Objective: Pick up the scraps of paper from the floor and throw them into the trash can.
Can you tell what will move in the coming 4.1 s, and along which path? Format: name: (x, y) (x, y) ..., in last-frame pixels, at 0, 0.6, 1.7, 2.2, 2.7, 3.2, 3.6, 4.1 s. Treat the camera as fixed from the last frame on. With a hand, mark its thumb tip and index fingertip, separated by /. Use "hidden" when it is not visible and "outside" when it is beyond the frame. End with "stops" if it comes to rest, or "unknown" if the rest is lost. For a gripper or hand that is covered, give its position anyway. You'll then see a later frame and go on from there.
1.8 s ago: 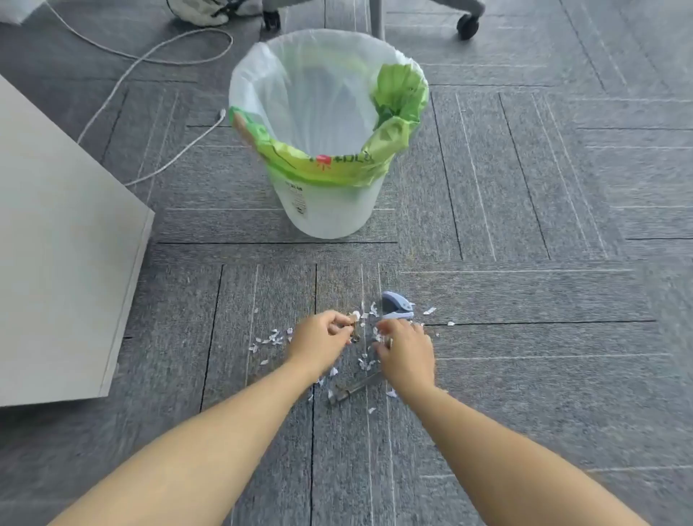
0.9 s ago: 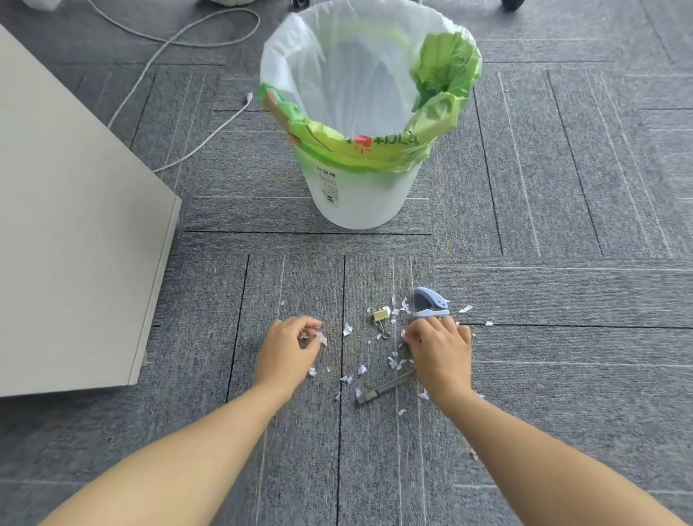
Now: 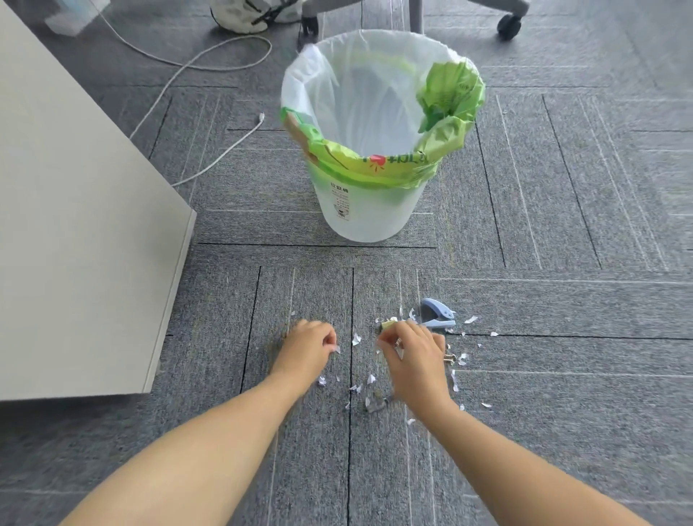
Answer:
left hand: (341, 346)/(335, 348) (388, 160)/(387, 158) (308, 341)/(307, 324) (321, 346)/(317, 333) (320, 342)/(315, 343) (325, 298)/(324, 300) (370, 98)/(364, 100) (332, 133)/(348, 105)
right hand: (378, 340)/(380, 341) (409, 124)/(411, 123) (349, 348)/(348, 342) (353, 339)/(357, 334) (355, 338)/(355, 338) (359, 299)/(360, 298) (398, 108)/(402, 109) (377, 160)/(368, 150)

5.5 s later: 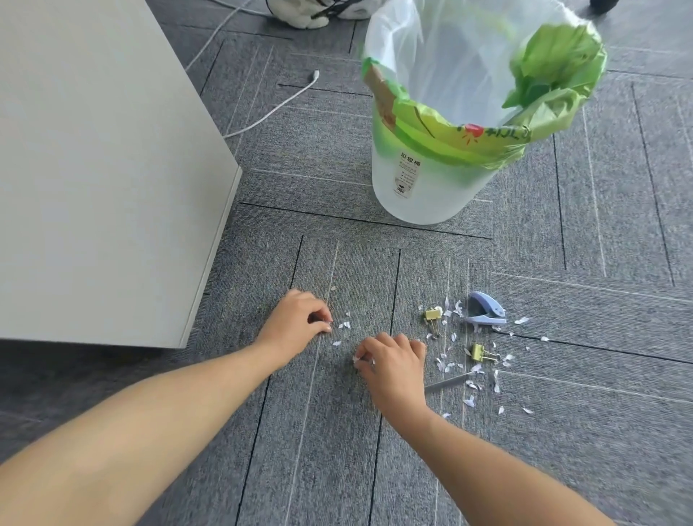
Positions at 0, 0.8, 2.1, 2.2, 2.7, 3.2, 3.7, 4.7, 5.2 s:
left hand: (334, 326)/(332, 321) (333, 323)/(329, 323) (436, 50)/(455, 33) (448, 62)/(448, 60) (330, 245)/(348, 237) (341, 289)/(337, 283) (339, 286)/(335, 286) (345, 336)/(337, 330) (344, 340)/(341, 333)
right hand: (353, 358)/(358, 353) (354, 355)/(355, 354) (528, 64)/(513, 71) (517, 74)/(516, 82) (410, 277)/(397, 267) (365, 317)/(358, 308) (343, 315)/(349, 307) (344, 320)/(352, 311) (348, 319)/(351, 318)

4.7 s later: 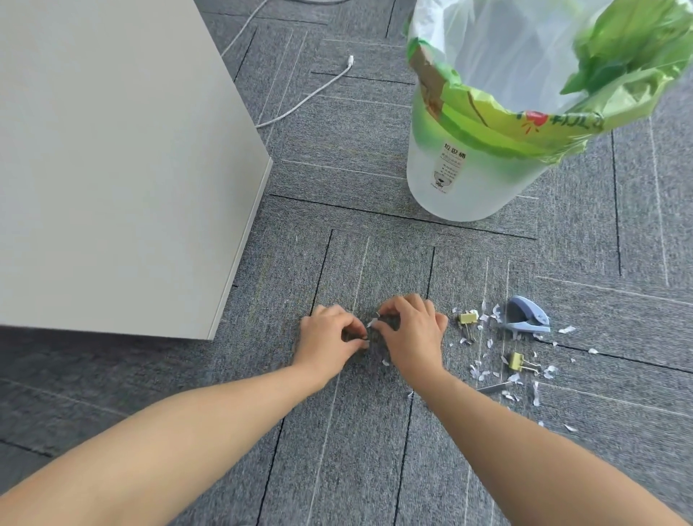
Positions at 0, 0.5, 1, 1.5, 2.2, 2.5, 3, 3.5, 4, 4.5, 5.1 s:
left hand: (374, 337)/(366, 330) (373, 340)/(369, 333) (372, 333)/(368, 331) (378, 327)/(371, 324) (377, 325)/(368, 322) (377, 325)/(372, 328) outside (528, 46)/(509, 22) (504, 136)/(504, 75) (388, 327)/(386, 322) (378, 326)/(376, 329)
right hand: (373, 319)/(381, 310) (377, 318)/(380, 318) (423, 314)/(430, 315) (433, 344)/(443, 346) (438, 345)/(447, 346) (451, 322)/(461, 325) (604, 14)/(609, 21) (563, 65)/(584, 72) (528, 222)/(530, 177) (447, 376)/(450, 360) (436, 370)/(441, 369)

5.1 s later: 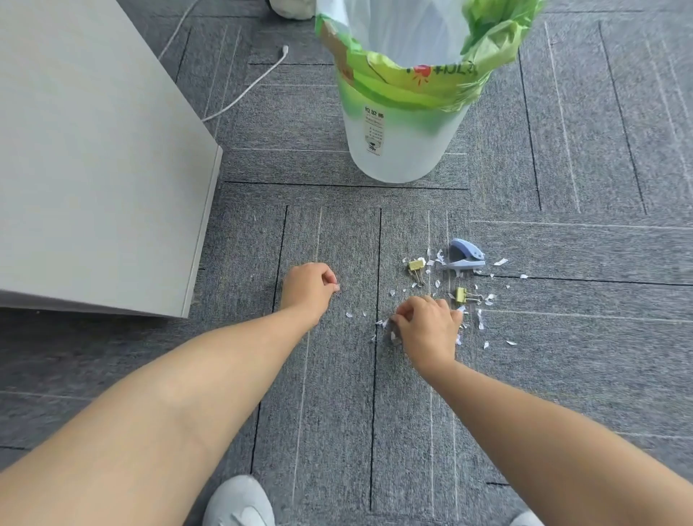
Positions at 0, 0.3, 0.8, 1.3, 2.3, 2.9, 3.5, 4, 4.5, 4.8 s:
left hand: (338, 284)/(336, 286) (340, 284)/(337, 287) (353, 310)/(350, 310) (355, 314)/(349, 310) (366, 273)/(365, 272) (399, 0)/(403, 13) (434, 148)/(438, 145) (392, 291)/(387, 279) (404, 294)/(397, 284) (402, 292)/(397, 289)
right hand: (392, 312)/(397, 311) (382, 321)/(385, 316) (383, 322)/(389, 312) (380, 321)/(380, 312) (386, 258)/(387, 255) (442, 19)/(448, 13) (444, 160)/(442, 165) (430, 302)/(433, 290) (420, 305)/(430, 297) (421, 304)/(429, 298)

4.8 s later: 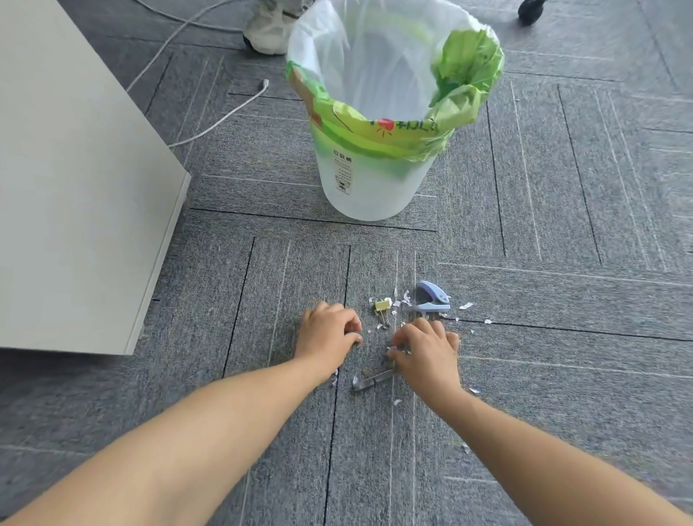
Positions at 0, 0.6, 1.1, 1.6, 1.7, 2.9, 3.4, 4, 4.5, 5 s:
left hand: (366, 334)/(361, 330) (361, 338)/(355, 337) (347, 378)/(340, 373) (345, 383)/(339, 357) (346, 379)/(339, 360) (343, 375)/(338, 369) (352, 326)/(348, 326) (382, 49)/(379, 52) (377, 70)/(381, 60) (416, 148)/(423, 123)
right hand: (386, 347)/(394, 341) (396, 350)/(399, 350) (393, 356)/(403, 345) (392, 356)/(401, 347) (392, 356)/(401, 348) (389, 359)/(393, 355) (399, 314)/(406, 312) (444, 78)/(453, 74) (433, 81)/(423, 66) (439, 170)/(441, 157)

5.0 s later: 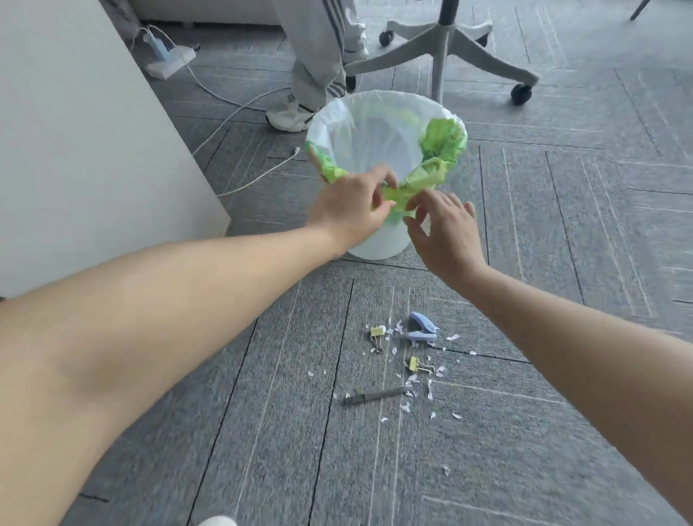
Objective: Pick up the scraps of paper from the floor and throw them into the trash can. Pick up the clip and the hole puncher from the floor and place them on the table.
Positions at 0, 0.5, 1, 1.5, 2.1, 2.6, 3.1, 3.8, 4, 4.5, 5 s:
blue hole puncher: (421, 328) (421, 328) (421, 328) (421, 328) (420, 328) (425, 329) (496, 341) (498, 339) (497, 338) (496, 341) (496, 345)
yellow binder clip: (377, 332) (377, 332) (377, 340) (343, 334) (327, 329) stops
yellow binder clip: (415, 364) (415, 364) (413, 366) (469, 382) hidden hidden (468, 382) stops
gray pen: (375, 396) (375, 396) (375, 396) (375, 396) (375, 396) (390, 388) (378, 373) (288, 354) (279, 356) (289, 336) (289, 336)
left hand: (388, 201)/(393, 184) (377, 337)/(385, 319) (376, 340)/(388, 326) (348, 341)/(349, 333) (338, 333)/(329, 318) (383, 391)/(377, 385) (379, 377)/(378, 378) (292, 354)/(291, 348) (285, 357)/(280, 355) (301, 375)/(301, 363) (319, 376)/(314, 372)
right hand: (408, 217)/(410, 208) (422, 367)/(424, 354) (411, 368)/(413, 359) (456, 381)/(462, 375) (418, 339)/(429, 313) (414, 334)/(431, 320) (484, 340)/(504, 338) (476, 358)/(479, 351) (472, 359)/(476, 353) (472, 357)/(475, 358) (405, 387)/(400, 386)

